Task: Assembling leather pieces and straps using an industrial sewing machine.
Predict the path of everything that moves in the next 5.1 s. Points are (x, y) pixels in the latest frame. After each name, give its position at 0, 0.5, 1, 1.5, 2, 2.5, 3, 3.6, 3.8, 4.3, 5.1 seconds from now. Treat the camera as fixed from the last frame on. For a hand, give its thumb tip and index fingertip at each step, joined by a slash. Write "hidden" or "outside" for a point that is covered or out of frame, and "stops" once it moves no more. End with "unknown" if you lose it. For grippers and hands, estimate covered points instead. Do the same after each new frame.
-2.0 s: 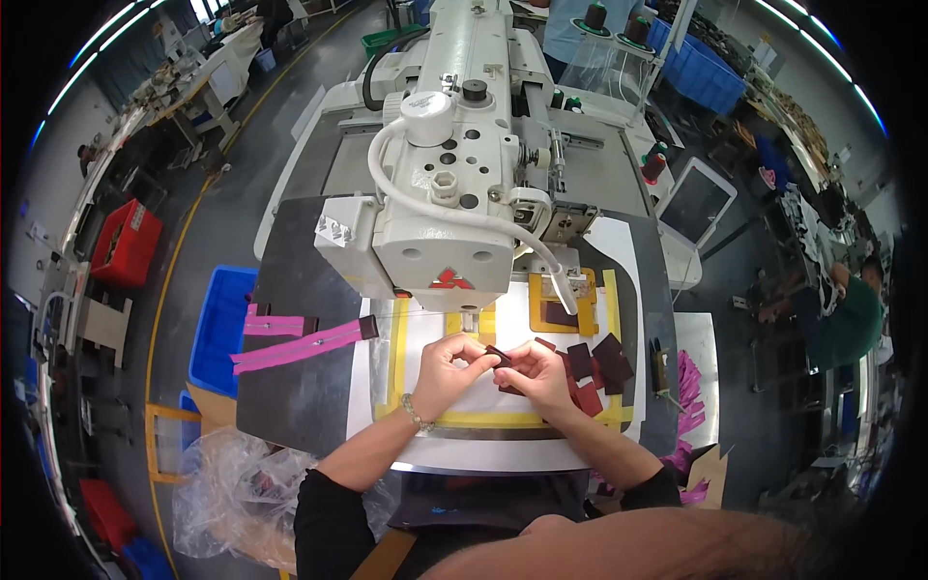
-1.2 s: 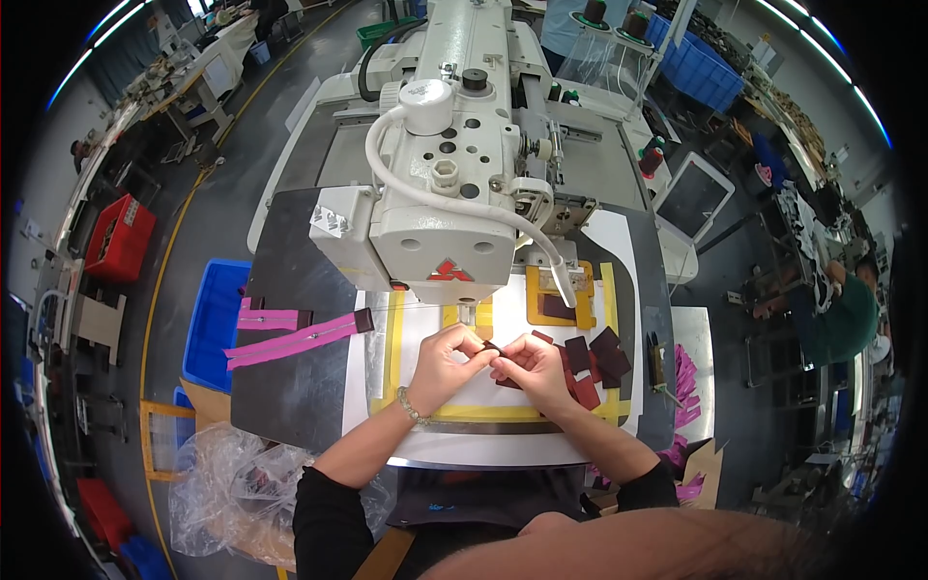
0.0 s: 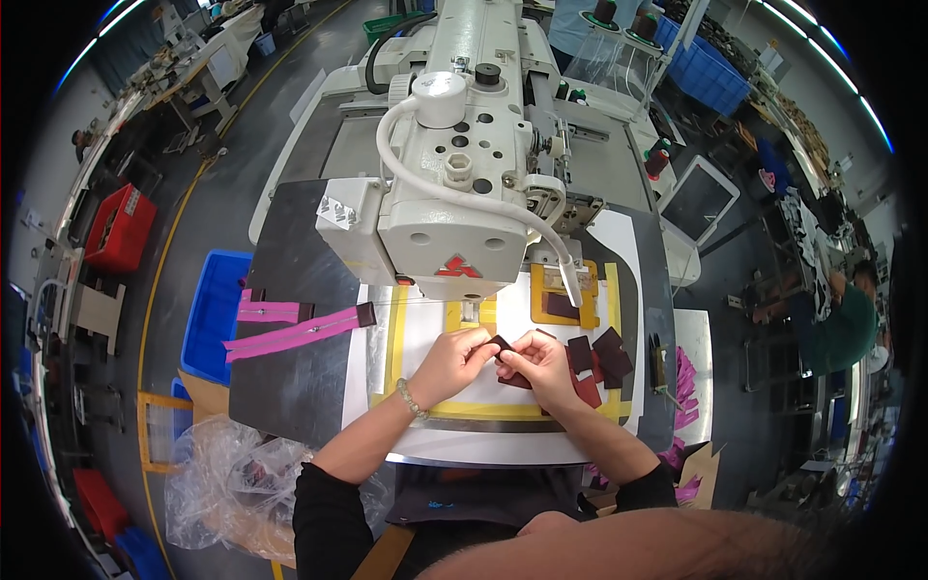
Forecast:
small dark brown leather tab: (499, 344) (502, 352) (502, 350) (498, 353) (499, 355) (477, 315) (472, 313) stops
left hand: (495, 349)/(485, 352) (500, 360)/(486, 360) (499, 363)/(493, 365) (496, 354)/(490, 358) (494, 356)/(490, 357) (464, 324)/(453, 316) (470, 339)/(465, 305) (466, 343)/(464, 306) (460, 347)/(462, 308) (457, 351)/(459, 319) (455, 345)/(457, 320)
right hand: (505, 354)/(508, 353) (506, 365)/(511, 369) (504, 360)/(511, 366) (498, 365)/(506, 367) (495, 366)/(506, 369) (478, 315)/(487, 328) (470, 308)/(480, 319) (483, 316)/(493, 320) (498, 330)/(490, 316) (505, 339)/(480, 321) (505, 345)/(476, 319)

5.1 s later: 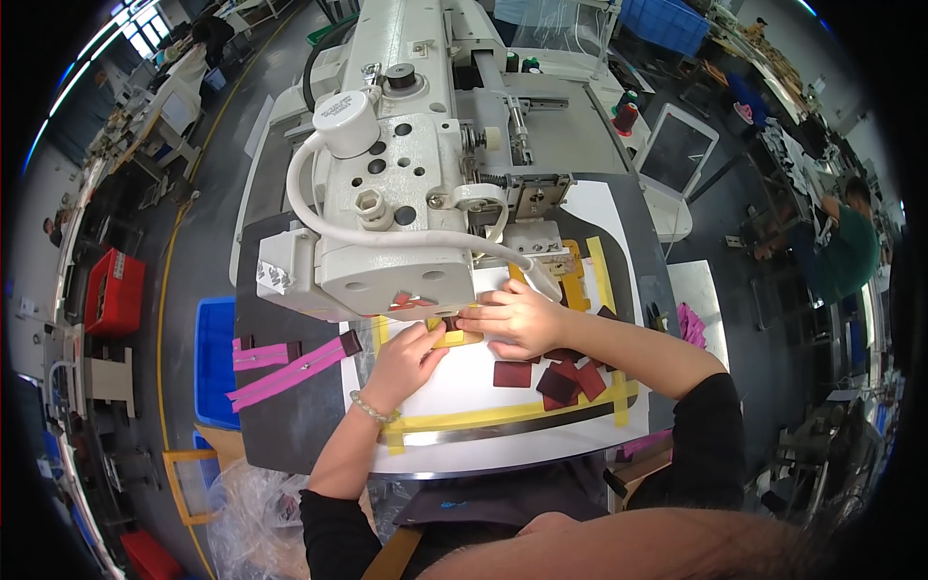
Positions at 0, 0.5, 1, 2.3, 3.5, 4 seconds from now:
pink zipper strip: hidden hidden hidden hidden (521, 427) (493, 413)
left hand: (446, 353)/(443, 328) (444, 360)/(439, 334) (419, 354)/(415, 334) (404, 349)/(403, 339) (460, 418)/(469, 388) (436, 420)/(433, 388)
right hand: (497, 344)/(462, 324) (498, 345)/(472, 325) (704, 352)/(708, 343) (673, 402)/(662, 411) (548, 415)/(534, 379) (568, 401)/(553, 379)

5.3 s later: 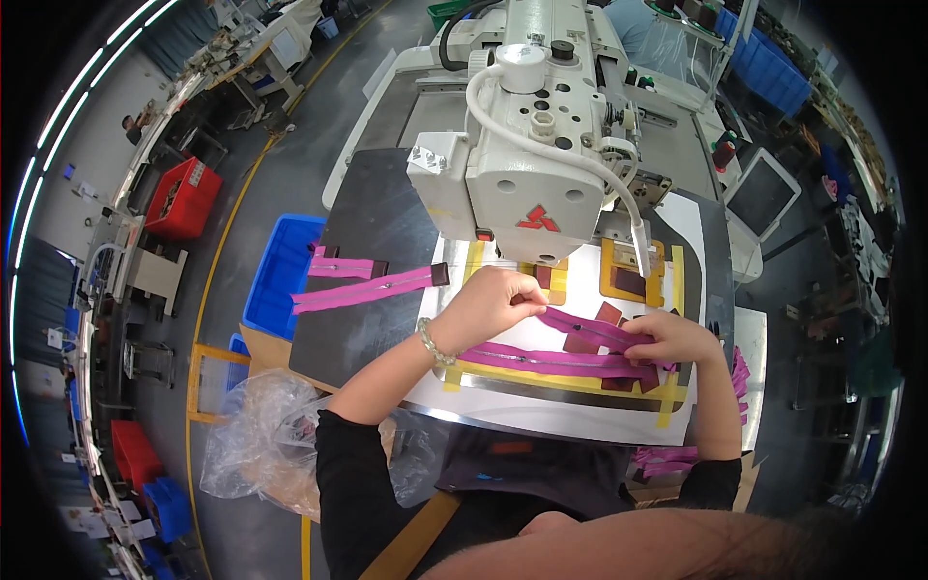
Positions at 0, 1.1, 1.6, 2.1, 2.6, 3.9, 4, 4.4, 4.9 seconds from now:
pink zipper strip: (592, 329) (589, 291) (603, 291) (629, 294) (635, 296) (668, 308) (669, 308) (673, 309) (684, 308)
left hand: (540, 314)/(539, 309) (560, 349)/(563, 296) (564, 356)/(571, 308) (554, 373)/(576, 366) (559, 364)/(566, 325) (553, 373)/(558, 333) unknown
right hand: (629, 363)/(622, 354) (655, 308)/(633, 287) (634, 296)/(622, 273) (593, 247)/(584, 237) (593, 306)/(576, 291) (594, 315)/(583, 303) stops

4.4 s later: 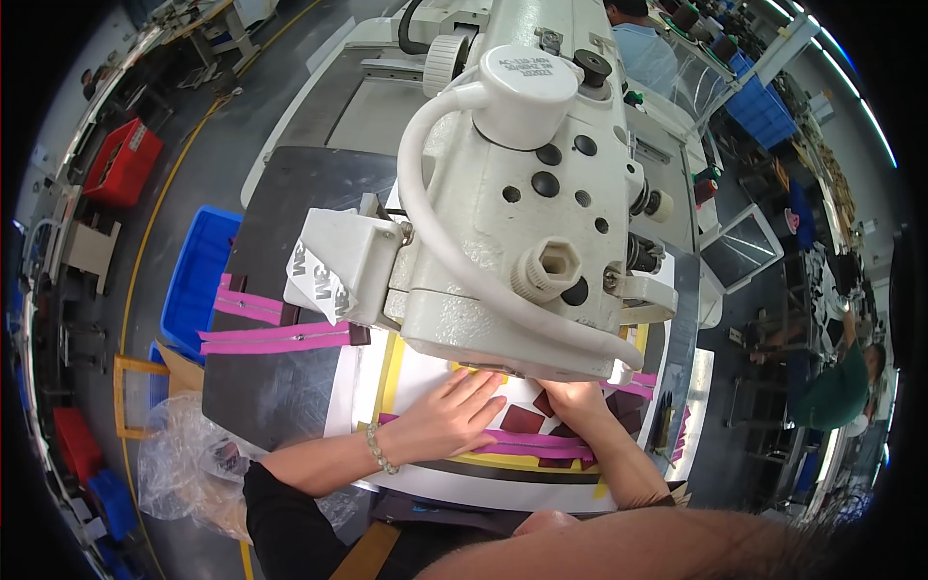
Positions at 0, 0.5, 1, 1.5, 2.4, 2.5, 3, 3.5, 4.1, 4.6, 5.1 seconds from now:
pink zipper strip: (631, 384) (643, 384) (642, 382) (641, 388) (632, 384) (627, 382) (592, 371) (593, 369) (587, 369) (580, 363) (581, 365)
left hand: (489, 442)/(497, 400) (492, 441)/(498, 399) (490, 441)/(498, 399) (489, 442)/(499, 399) (502, 439)/(500, 391) (504, 433)/(499, 391) (470, 376)/(470, 347) (467, 373)/(479, 349) (468, 373)/(480, 352) (467, 370)/(473, 344) (461, 368)/(471, 341)
right hand: (541, 376)/(531, 364) (543, 381)/(531, 362) (531, 388)/(524, 362) (540, 378)/(533, 360) (544, 380)/(533, 364) (541, 381)/(528, 364) (513, 381)/(509, 363) (515, 380)/(509, 362) (494, 380)/(494, 354) (488, 369)/(493, 339) (491, 368)/(495, 341)

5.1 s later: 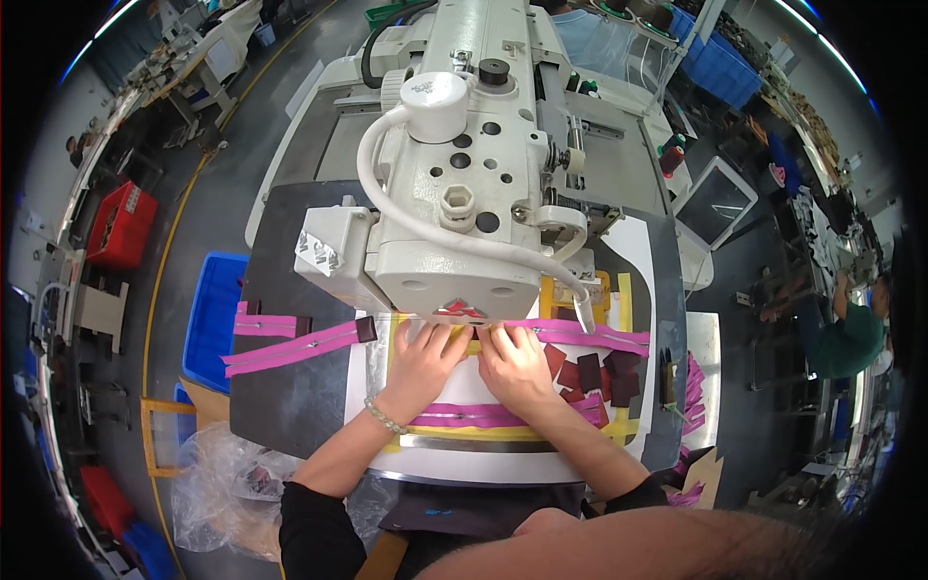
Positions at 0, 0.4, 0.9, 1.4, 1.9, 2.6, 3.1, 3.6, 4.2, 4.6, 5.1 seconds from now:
small dark brown leather tab: (477, 331) (474, 330) (477, 330) (466, 327) hidden hidden (474, 328) (474, 328) (478, 328) (478, 329) (482, 384)
pink zipper strip: (568, 332) (567, 327) (567, 327) (563, 326) (577, 306) (581, 309) (578, 330) (578, 331) (579, 346) (581, 354) (572, 388)
left hand: (461, 355)/(466, 329) (459, 350)/(464, 329) (457, 351)/(465, 327) (442, 349)/(449, 326) (439, 329)/(434, 299) (451, 330)/(447, 301) (449, 349)/(442, 301) (456, 353)/(446, 313) (462, 356)/(452, 321) (462, 353)/(457, 321) (467, 367)/(474, 336)
right hand: (488, 351)/(486, 325) (487, 352)/(485, 323) (488, 351)/(484, 335) (477, 358)/(481, 343) (487, 339)/(488, 326) (493, 335)/(496, 327) (497, 350)/(500, 343) (511, 319)/(527, 285) (504, 321)/(518, 328) (484, 327)/(494, 325) (517, 403)/(514, 406)

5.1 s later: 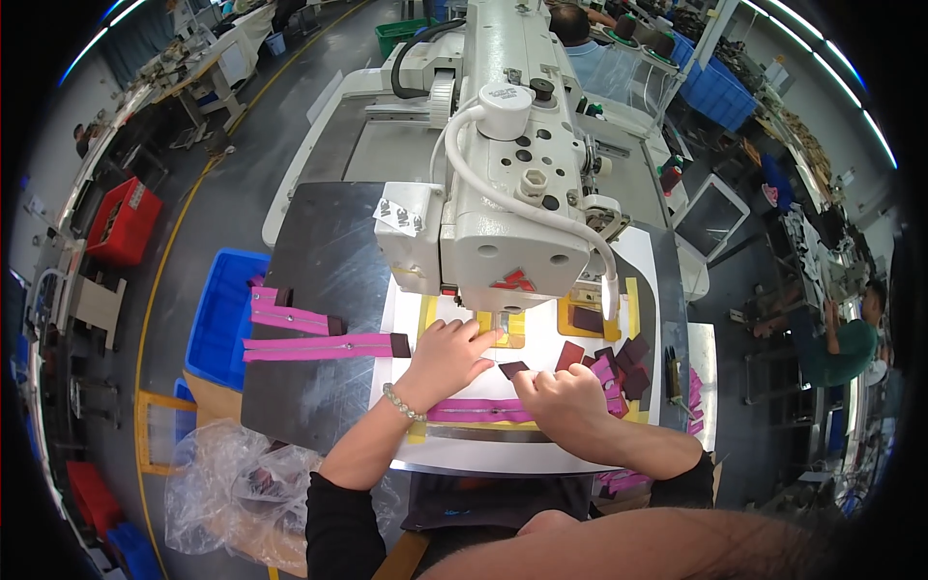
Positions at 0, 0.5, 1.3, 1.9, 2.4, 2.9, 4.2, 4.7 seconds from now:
small dark brown leather tab: (513, 370) (494, 385) (485, 398) (482, 391) (479, 394) (480, 393) (477, 388) (477, 386)
pink zipper strip: (592, 377) (558, 384) (531, 420) stops
left hand: (489, 362)/(497, 333) (485, 359)/(500, 329) (488, 379)/(488, 383) (476, 371)/(471, 366) (473, 376)/(474, 368) (471, 383)/(473, 372) (470, 373)/(476, 356) (472, 371)/(478, 356)
right hand: (540, 393)/(539, 394) (519, 409)/(528, 414) (493, 425)/(479, 413) (493, 414)/(476, 402) (485, 410)/(464, 402) (489, 413)/(477, 406) (494, 411)/(472, 407) (496, 408)/(473, 406)

